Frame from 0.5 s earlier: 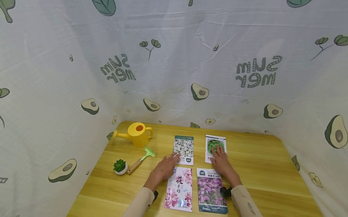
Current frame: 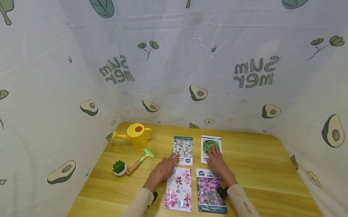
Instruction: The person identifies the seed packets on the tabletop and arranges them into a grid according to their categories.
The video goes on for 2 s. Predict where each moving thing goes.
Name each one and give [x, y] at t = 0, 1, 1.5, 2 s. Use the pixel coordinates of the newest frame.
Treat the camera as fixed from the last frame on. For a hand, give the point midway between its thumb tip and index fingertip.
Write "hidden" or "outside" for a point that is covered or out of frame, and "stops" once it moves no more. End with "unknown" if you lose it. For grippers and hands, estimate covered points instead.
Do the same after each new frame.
right hand: [214, 154] [209, 155] [209, 156] [210, 161]

